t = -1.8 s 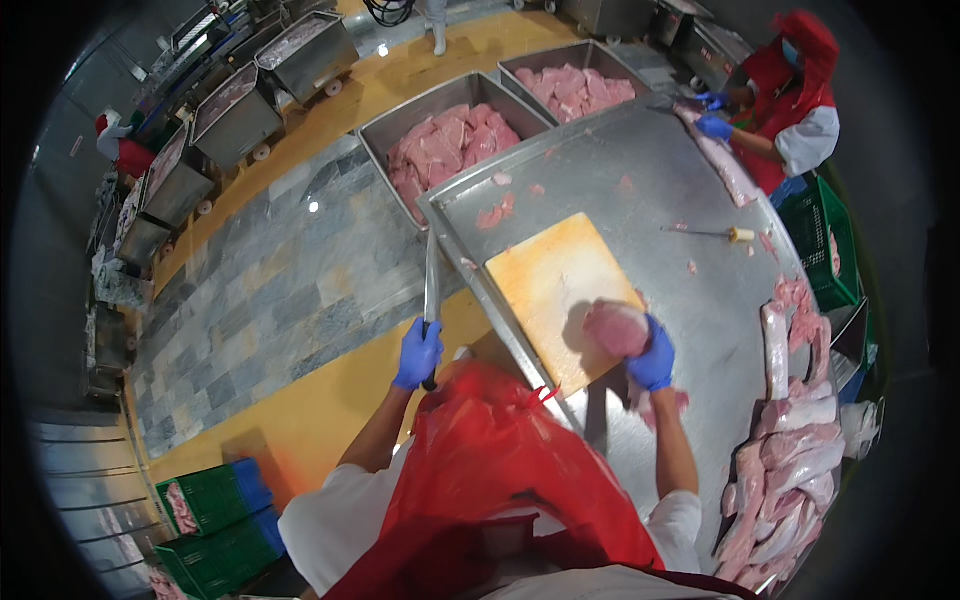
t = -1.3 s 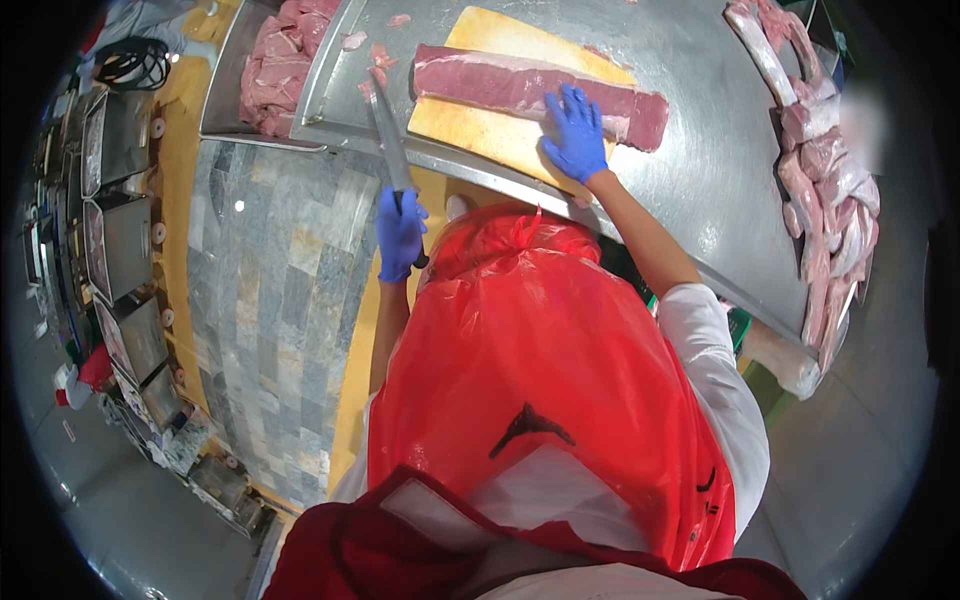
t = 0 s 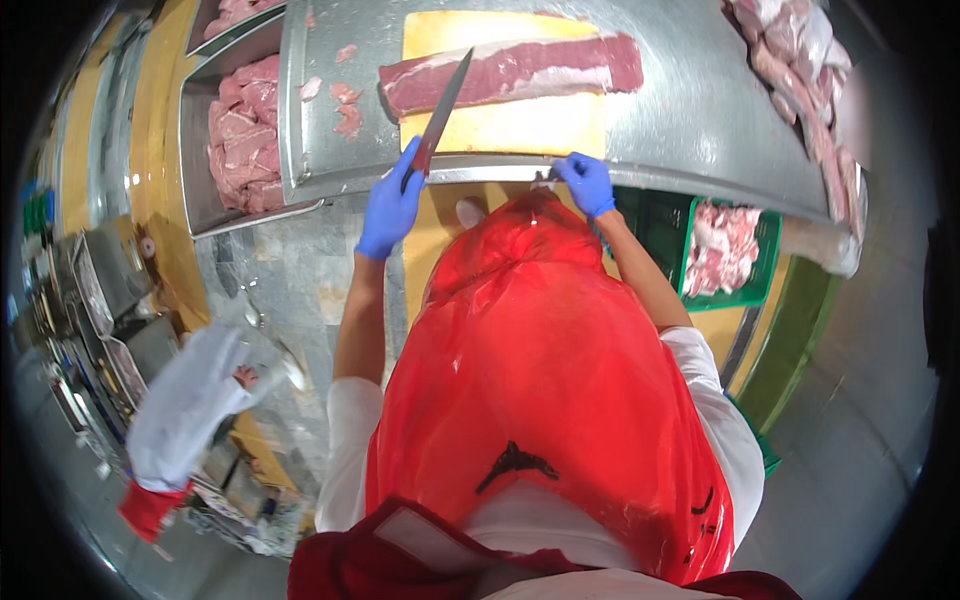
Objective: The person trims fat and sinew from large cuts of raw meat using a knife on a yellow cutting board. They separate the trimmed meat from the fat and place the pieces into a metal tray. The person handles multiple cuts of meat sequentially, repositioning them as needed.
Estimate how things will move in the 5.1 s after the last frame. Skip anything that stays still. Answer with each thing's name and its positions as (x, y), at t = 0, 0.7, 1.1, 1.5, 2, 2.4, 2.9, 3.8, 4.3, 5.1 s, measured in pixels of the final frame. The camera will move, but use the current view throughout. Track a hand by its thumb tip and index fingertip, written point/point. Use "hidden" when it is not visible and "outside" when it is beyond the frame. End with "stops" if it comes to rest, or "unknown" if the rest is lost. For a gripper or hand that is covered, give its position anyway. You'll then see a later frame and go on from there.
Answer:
black-handled butcher knife: (437, 123) (600, 55) (603, 66) (471, 55) (520, 5) (599, 61) (589, 72) (551, 67) (516, 75) (478, 103)
long raw pork loin: (513, 70) (513, 70) (513, 70) (513, 70) (521, 73) (535, 69) (548, 63) (544, 54) (549, 50) (576, 57)
wide strip of fatty meat trimming: hidden hidden hidden hidden hidden hidden hidden (563, 99) (564, 102) (553, 140)
left hand: (422, 170)/(418, 134) (571, 49)/(596, 46) (575, 50)/(598, 56) (436, 46)/(463, 41) (512, 8)/outside (574, 45)/(593, 49) (570, 48)/(588, 60) (516, 49)/(543, 53) (492, 75)/(519, 70) (430, 113)/(471, 100)
right hand: (557, 163)/(564, 176) (611, 202)/(607, 206) (612, 221)/(606, 224) (609, 189)/(602, 192) (588, 90)/(587, 75) (580, 97)/(588, 90) (575, 93)/(585, 89) (567, 124)/(580, 114) (569, 133)/(581, 122) (577, 179)/(591, 172)

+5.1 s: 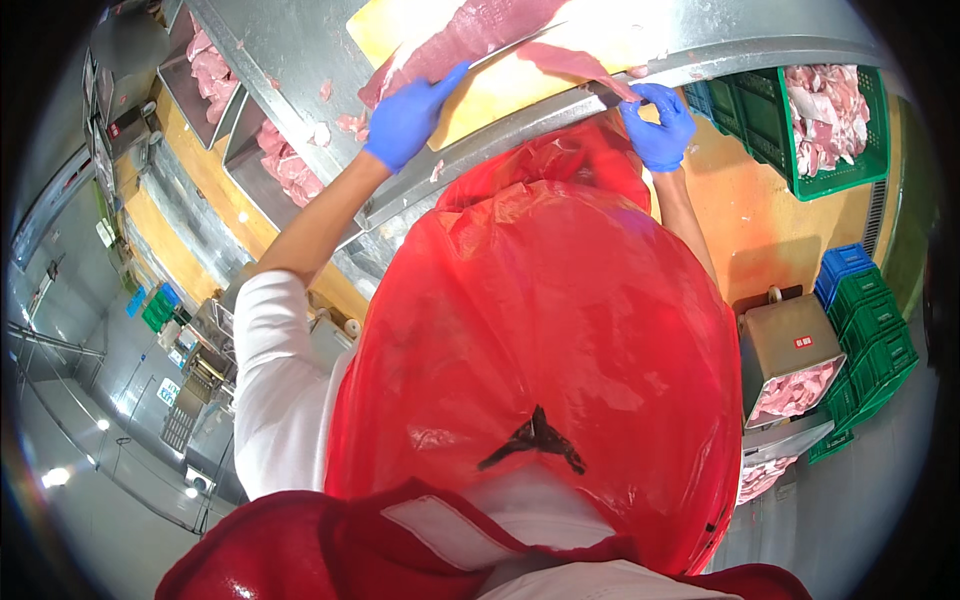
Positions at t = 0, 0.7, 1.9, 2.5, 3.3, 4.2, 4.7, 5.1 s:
black-handled butcher knife: (477, 66) (381, 104) (408, 128) (449, 111) (356, 98) (444, 121) (395, 67) (355, 109)
long raw pork loin: (474, 30) (474, 30) (435, 37) (465, 6) (449, 13) (444, 2) outside outside
wide strip of fatty meat trimming: (579, 66) (870, 197) hidden hidden hidden hidden hidden hidden
left hand: (438, 103)/(467, 69) (372, 152)/(363, 123) (425, 167)/(406, 137) (467, 127)/(463, 115) (378, 106)/(362, 104) (474, 154)/(443, 136) (413, 80)/(382, 72) (368, 126)/(352, 118)
right hand: (629, 98)/(640, 87) (881, 230)/(889, 238) (465, 41)/(448, 5) (501, 21)/outside (423, 56)/(409, 39) (464, 59)/(423, 30) (470, 62)/(431, 45) (423, 64)/(405, 48)

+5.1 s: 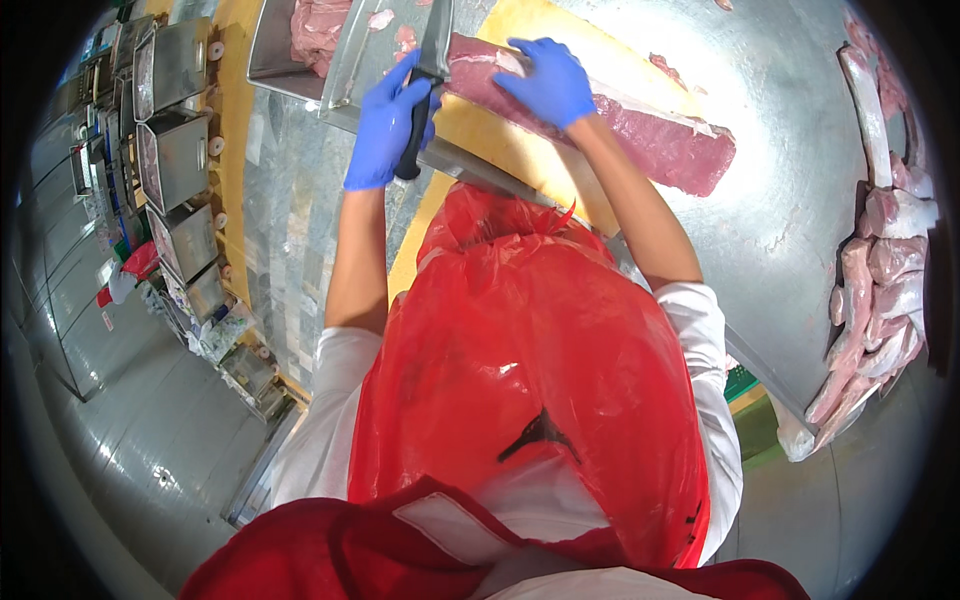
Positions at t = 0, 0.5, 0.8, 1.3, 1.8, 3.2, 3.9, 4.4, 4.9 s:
black-handled butcher knife: (434, 57) (469, 115) (479, 118) (488, 106) (486, 138) (478, 127) (492, 131) (509, 117) (521, 131)
left hand: (426, 82)/(422, 55) (454, 153)/(456, 120) (467, 145)/(471, 112) (486, 133)/(484, 99) (480, 164)/(477, 126) (471, 157)/(471, 120) (487, 149)/(490, 118) (504, 147)/(508, 127) (520, 147)/(520, 134)
right hand: (505, 78)/(512, 50) (525, 60)/(542, 65) (529, 61)/(548, 68) (524, 48)/(540, 62) (527, 55)/(543, 69) (519, 58)/(539, 71) (522, 53)/(537, 68) (544, 51)/(560, 62) (557, 41)/(570, 57)

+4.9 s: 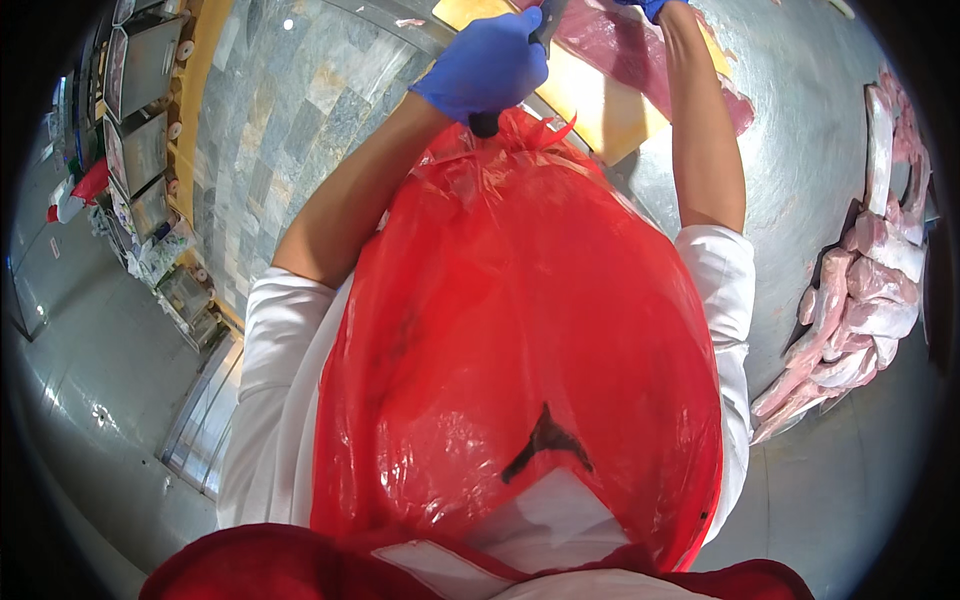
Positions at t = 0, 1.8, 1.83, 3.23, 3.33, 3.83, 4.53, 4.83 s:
black-handled butcher knife: (546, 22) (594, 67) (604, 54) (681, 133) (670, 142) (669, 122) (655, 134) (666, 135)
long thin strip of sinew: hidden hidden hidden (710, 56) (716, 58) (726, 54) (715, 84) (738, 102)
left hand: (541, 37)/(542, 26) (593, 72)/(596, 63) (599, 70)/(603, 59) (677, 164)/(678, 144) (674, 166)/(671, 147) (664, 149)/(661, 114) (651, 177)/(633, 124) (657, 174)/(645, 125)
right hand: outside outside outside (761, 34)/(764, 48) (765, 37)/(766, 51) (769, 53)/(772, 63) (756, 110)/(758, 110) (677, 83)/(692, 45)

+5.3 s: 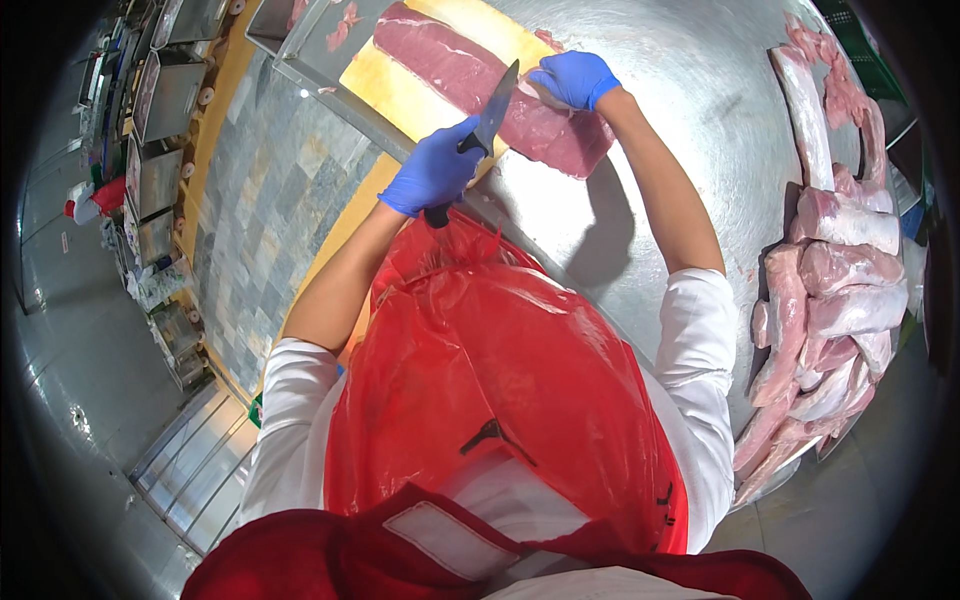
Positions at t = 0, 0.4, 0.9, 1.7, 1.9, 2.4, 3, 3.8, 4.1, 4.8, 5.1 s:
black-handled butcher knife: (486, 130) (494, 143) (516, 139) (531, 141) (533, 153) (550, 170) (687, 193) (449, 35) (461, 32) (366, 6) (378, 55)
long raw pork loin: (487, 87) (493, 90) (494, 90) (496, 94) (498, 99) (502, 100) (489, 90) (487, 86) (484, 85) (407, 47) (420, 55)
long thin strip of sinew: (549, 94) (552, 99) (555, 101) (560, 97) (574, 99) (620, 100) hidden hidden hidden hidden hidden
left hand: (477, 152)/(487, 128) (486, 157)/(489, 139) (507, 163)/(511, 151) (523, 172)/(526, 147) (528, 177)/(528, 147) (544, 187)/(556, 150) (665, 214)/(687, 177) (436, 73)/(431, 63) (432, 55)/(435, 25) (343, 34)/(338, 21) (362, 82)/(367, 74)
right hand: (530, 77)/(548, 79) (533, 73)/(549, 75) (552, 75)/(566, 71) (570, 76)/(584, 79) (581, 77)/(595, 79) (628, 97)/(638, 97) (768, 421)/(766, 411) (539, 154)/(577, 104) (525, 141)/(561, 106) (463, 118)/(494, 68) (478, 117)/(520, 76)

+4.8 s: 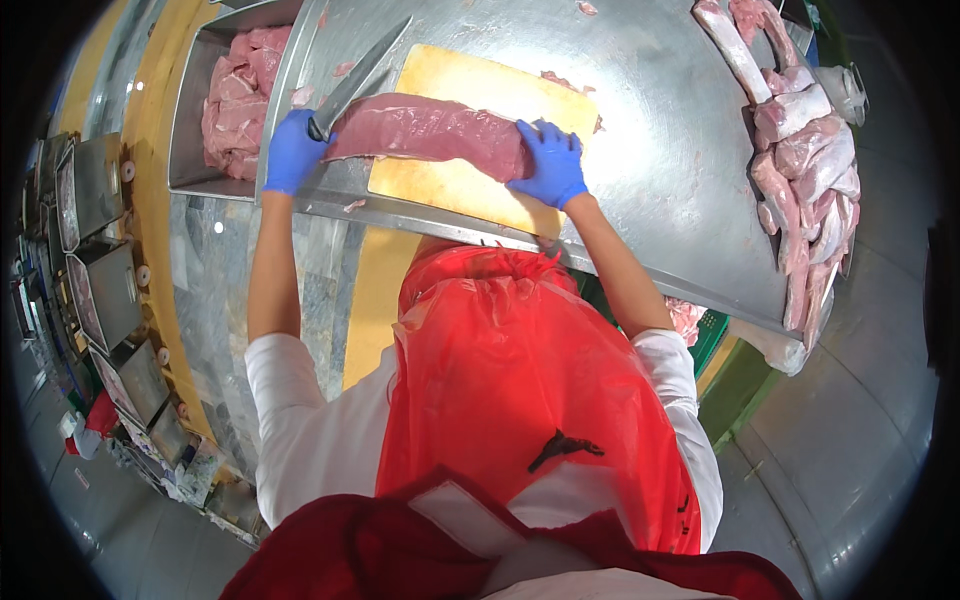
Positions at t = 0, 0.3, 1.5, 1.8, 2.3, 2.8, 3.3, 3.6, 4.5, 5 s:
black-handled butcher knife: (342, 96) (417, 146) (443, 168) (465, 149) (470, 151) (470, 167) (459, 176) (441, 150) (447, 151) (472, 162)
long raw pork loin: (425, 127) (433, 131) (429, 136) (427, 134) (433, 135) (445, 141) stops
small strip of white fat: hidden hidden (513, 158) (517, 156) (530, 152) (540, 162) (539, 156) (507, 119) (503, 122) hidden
left hand: (330, 136)/(315, 124) (420, 181)/(410, 170) (426, 193)/(436, 156) (455, 167)/(464, 135) (464, 166)/(474, 137) (466, 183)/(472, 155) (445, 194)/(452, 163) (435, 175)/(431, 141) (449, 171)/(445, 141) (472, 184)/(469, 153)
right hand: (511, 178)/(523, 121) (519, 171)/(537, 119) (531, 175)/(535, 164) (532, 175)/(537, 164) (534, 168)/(545, 155) (537, 179)/(550, 157) (538, 174)/(548, 147) (512, 142)/(505, 111) (499, 137)/(505, 130) (511, 130)/(526, 128)

